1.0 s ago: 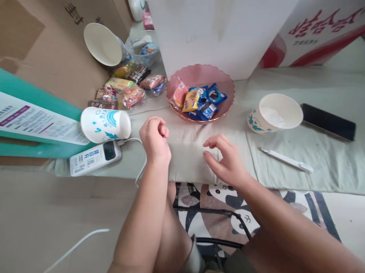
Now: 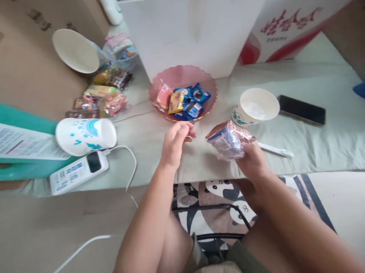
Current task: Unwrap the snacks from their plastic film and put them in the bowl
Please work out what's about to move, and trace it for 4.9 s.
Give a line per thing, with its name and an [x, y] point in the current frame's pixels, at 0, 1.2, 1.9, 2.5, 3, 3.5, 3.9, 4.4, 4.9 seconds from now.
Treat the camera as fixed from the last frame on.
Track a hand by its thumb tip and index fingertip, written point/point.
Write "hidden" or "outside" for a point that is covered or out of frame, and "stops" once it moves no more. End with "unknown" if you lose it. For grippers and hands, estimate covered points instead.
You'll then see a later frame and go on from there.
white utility knife: [275, 150] [264, 141] [260, 138] [250, 145] [256, 139] [260, 134] [276, 144] stops
bundle of blue and brown snack packets: [229, 140] [232, 146] [226, 134] [229, 134] [218, 134] [222, 139] [234, 143] [229, 144] [227, 145]
clear plastic film: [228, 146] [239, 149] [235, 133] [241, 133] [227, 133] [228, 137] [242, 140] [245, 148] [244, 147]
left hand: [190, 123]/[192, 128] [240, 151]/[232, 131] [240, 137]/[221, 118] [243, 138]/[229, 125] [221, 129]/[211, 128] [221, 138]/[220, 138] [261, 162]/[271, 160] [233, 142]/[231, 143] [221, 136]/[214, 138]
right hand: [235, 140]/[229, 134] [264, 144]/[255, 144] [259, 141]/[250, 142] [249, 152]/[248, 164] [258, 143]/[253, 143] [258, 144]/[252, 140] [253, 162]/[242, 148] [259, 151]/[251, 150] [270, 148]/[256, 139]

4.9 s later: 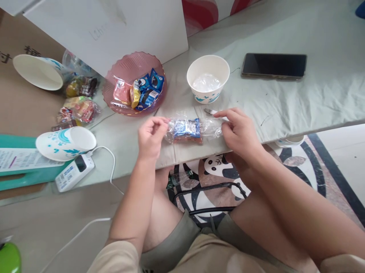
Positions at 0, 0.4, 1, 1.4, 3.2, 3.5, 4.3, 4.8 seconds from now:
bundle of blue and brown snack packets: [187, 130] [192, 127] [190, 126] [186, 116] [181, 131] [187, 121] [162, 99] [142, 80]
clear plastic film: [197, 129] [193, 127] [182, 132] [154, 117] [121, 135] [116, 132] [127, 144] [132, 152]
left hand: [167, 124]/[163, 127] [159, 132]/[155, 118] [160, 117]/[164, 124] [121, 99]/[131, 125] [28, 127]/[62, 156] outside/[35, 153] [44, 130]/[65, 140] [87, 128]/[108, 140]
right hand: [226, 124]/[213, 118] [232, 117]/[226, 105] [189, 146]/[195, 142] [187, 124]/[190, 127] [179, 143]/[174, 120] [179, 124]/[182, 104] unknown

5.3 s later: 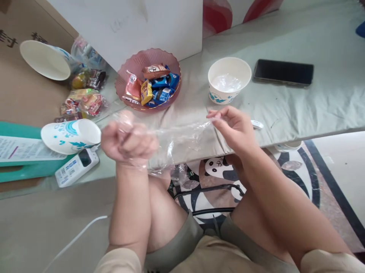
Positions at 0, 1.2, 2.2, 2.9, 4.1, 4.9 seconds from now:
clear plastic film: [174, 143] [201, 132] [204, 132] [196, 129] [199, 146] [192, 145]
left hand: [115, 121]/[125, 140] [191, 170]/[188, 175] [171, 136]/[167, 137] [163, 117]/[160, 123] [175, 140]/[174, 134] [185, 142]/[199, 131]
right hand: [211, 120]/[214, 124] [221, 157]/[212, 129] [244, 119]/[244, 126] [228, 135]/[232, 115] [227, 138]/[229, 118] [235, 150]/[219, 124]

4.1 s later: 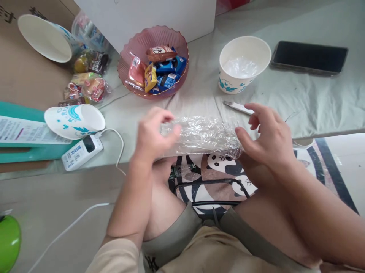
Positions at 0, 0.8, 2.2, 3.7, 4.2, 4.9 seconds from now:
clear plastic film: [204, 136] [197, 134] [208, 144] [211, 141] [209, 138] [209, 129]
left hand: [179, 130]/[177, 123] [189, 130]/[206, 119] [192, 119]/[195, 123] [198, 124]/[191, 122] [195, 118]/[188, 113] [206, 132]/[195, 130]
right hand: [235, 129]/[239, 108] [245, 141]/[229, 113] [233, 127]/[226, 131] [228, 127]/[226, 127] [229, 126]/[228, 125] [221, 131]/[229, 130]

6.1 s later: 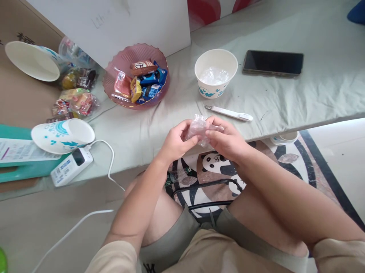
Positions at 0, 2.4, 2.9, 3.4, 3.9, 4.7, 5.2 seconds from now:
clear plastic film: [199, 129] hidden hidden [215, 69] stops
film-wrapped red snack packets: [83, 103] hidden [68, 103] [126, 120] [199, 112] [193, 113] [190, 130]
brown and yellow cocoa snack pack: [59, 118] hidden [9, 112] [151, 116] [154, 123] [143, 125] [143, 125]
left hand: [204, 136]/[199, 126] [141, 131]/[137, 133] [134, 123]/[136, 130] [134, 114]/[140, 125] [159, 119]/[148, 111] [185, 116]/[179, 105] [183, 121]/[182, 121]

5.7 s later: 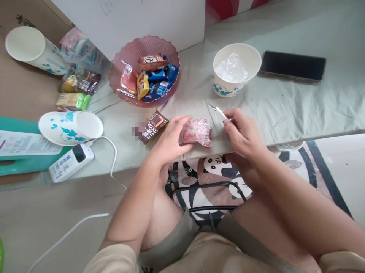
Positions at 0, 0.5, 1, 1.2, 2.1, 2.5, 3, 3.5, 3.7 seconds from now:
white utility knife: [222, 115] [211, 125] [214, 125] [218, 125] [240, 111] [255, 114] stops
film-wrapped red snack packets: [197, 133] [196, 126] [195, 127] [194, 128] [193, 124] [194, 129] [203, 128] [207, 126] [208, 126]
left hand: [190, 145]/[192, 119] [193, 136]/[186, 109] [191, 136]/[185, 109] [189, 135]/[185, 110] [195, 132]/[190, 115] [187, 122]/[186, 120] [178, 118]/[177, 120] [173, 125]/[167, 114] [171, 124]/[165, 112]
right hand: [223, 122]/[220, 121] [217, 129]/[212, 127] [223, 128]/[212, 129] [227, 128]/[217, 129] [235, 118]/[231, 113] [204, 142]/[200, 126] [207, 138]/[202, 121] [223, 130]/[222, 130] [233, 125]/[229, 122]

